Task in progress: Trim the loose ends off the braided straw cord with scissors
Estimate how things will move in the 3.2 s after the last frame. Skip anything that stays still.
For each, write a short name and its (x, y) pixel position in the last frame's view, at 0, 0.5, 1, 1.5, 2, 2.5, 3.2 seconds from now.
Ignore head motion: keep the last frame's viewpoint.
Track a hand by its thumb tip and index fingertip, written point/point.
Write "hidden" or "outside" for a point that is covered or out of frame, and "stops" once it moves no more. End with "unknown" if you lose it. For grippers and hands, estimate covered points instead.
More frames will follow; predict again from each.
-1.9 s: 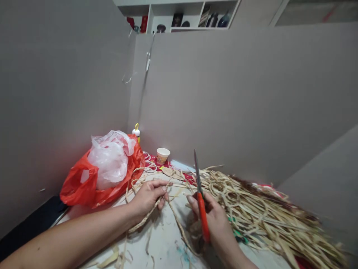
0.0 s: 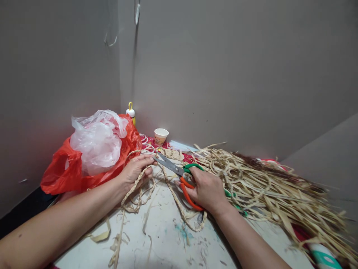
red and green handled scissors: (181, 172) (181, 172) (181, 171) (181, 171) (181, 172) (191, 167) (212, 155)
braided straw cord: (156, 162) (157, 162) (155, 165) (155, 165) (155, 164) (159, 165) (173, 191)
left hand: (156, 160)/(155, 159) (156, 161)/(157, 157) (156, 160)/(156, 156) (155, 159)/(154, 155) (155, 159)/(154, 154) (159, 163)/(160, 157) (176, 185)/(174, 183)
right hand: (181, 180)/(188, 178) (182, 179)/(190, 178) (180, 181)/(194, 180) (179, 182)/(194, 183) (181, 180)/(193, 184) (182, 175)/(192, 179) (188, 169)/(196, 166)

